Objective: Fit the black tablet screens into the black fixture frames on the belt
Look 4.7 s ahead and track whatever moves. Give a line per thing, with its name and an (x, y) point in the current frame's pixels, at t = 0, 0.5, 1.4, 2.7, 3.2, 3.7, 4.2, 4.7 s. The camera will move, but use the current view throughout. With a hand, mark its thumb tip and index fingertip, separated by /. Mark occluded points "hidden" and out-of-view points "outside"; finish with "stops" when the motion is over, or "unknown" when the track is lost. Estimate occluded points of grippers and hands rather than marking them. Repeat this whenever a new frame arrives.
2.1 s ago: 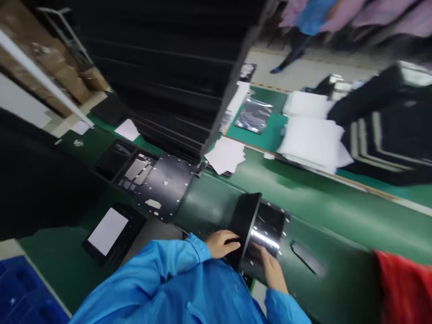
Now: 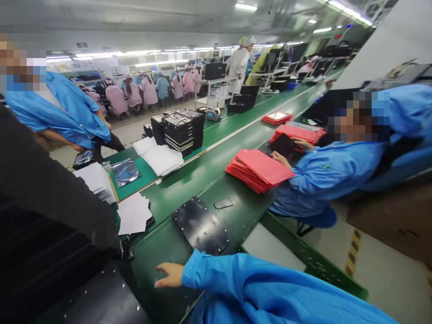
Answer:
black hinged fixture frame: (101, 302) (174, 265) (201, 223) (191, 238) (194, 245) (203, 230) stops
black tablet screen: hidden hidden hidden (203, 227) (202, 229) (159, 285) outside outside
right hand: (155, 289)/(153, 268) (189, 248)/(186, 232) (221, 213)/(217, 205) (204, 214)/(204, 209) (207, 217)/(203, 218) (168, 280)/(162, 280) (140, 301)/(144, 300) (142, 299)/(152, 296)

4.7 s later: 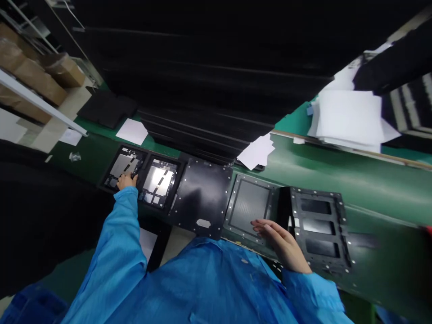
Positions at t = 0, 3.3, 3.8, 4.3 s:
black tablet screen: (124, 167) (110, 186) (110, 186) hidden

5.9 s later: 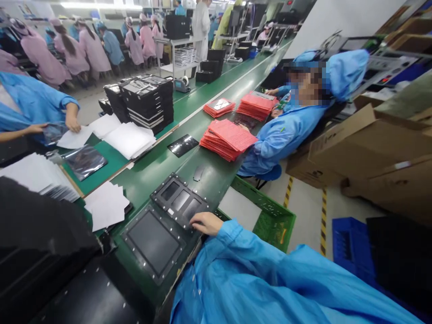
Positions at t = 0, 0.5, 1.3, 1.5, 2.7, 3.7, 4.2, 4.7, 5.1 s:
black tablet screen: (182, 145) (188, 141) (190, 149) (203, 176) (179, 201) (181, 203) (180, 205) (187, 204) (182, 199)
right hand: (193, 226)/(188, 227) (191, 149)/(189, 148) (192, 150)/(190, 153) (203, 173)/(200, 174) (183, 194)/(179, 189) (203, 206)/(202, 201) (205, 211)/(199, 203) (170, 183)/(167, 183) (169, 182)/(166, 180)

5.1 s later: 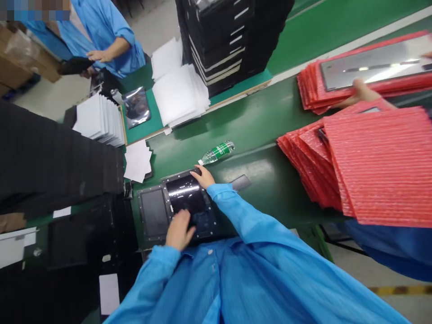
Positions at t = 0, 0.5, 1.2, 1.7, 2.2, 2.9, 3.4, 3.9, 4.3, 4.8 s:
black hinged fixture frame: (179, 209) (179, 209) (182, 205) (179, 214) (188, 210) (181, 204) stops
black hinged fixture frame: (101, 236) (101, 236) (101, 236) (101, 236) (101, 236) (101, 236) (101, 236) (101, 236) (113, 234) (171, 217)
green-label water bottle: (217, 153) (217, 153) (217, 153) (217, 153) (217, 153) (170, 166) (137, 123) (127, 126) (127, 126) hidden
left hand: (190, 223)/(188, 211) (196, 236)/(201, 233) (157, 218)/(150, 211) (170, 240)/(174, 229) (184, 236)/(186, 230) (169, 241)/(173, 237) (168, 258)/(174, 255) (143, 243)/(146, 239) (101, 237)/(95, 238) (151, 225)/(152, 214)
right hand: (191, 172)/(192, 166) (188, 184)/(182, 183) (208, 243)/(200, 229) (178, 219)/(178, 217) (203, 203)/(202, 201) (186, 166)/(182, 159) (148, 132)/(152, 122) unknown

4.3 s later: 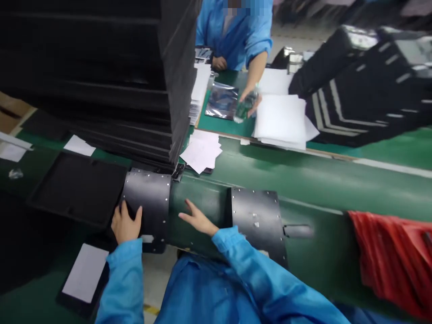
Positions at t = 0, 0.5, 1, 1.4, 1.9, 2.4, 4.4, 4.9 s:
black hinged fixture frame: (145, 207) (236, 228) (239, 221) (246, 221) stops
black tablet screen: hidden hidden hidden hidden hidden hidden (173, 219) (100, 191)
flat dark pry tool: (299, 231) (299, 231) (299, 231) (299, 231) (289, 231) (281, 230) (293, 238) (293, 238)
left hand: (134, 204)/(119, 199) (215, 226)/(203, 210) unknown
right hand: (180, 210)/(183, 196) (250, 231)/(255, 218) (279, 235)/(259, 224) (283, 198)/(267, 195) (290, 238)/(289, 225) (291, 236)/(284, 227) (196, 242)/(197, 230) (178, 235)/(179, 230)

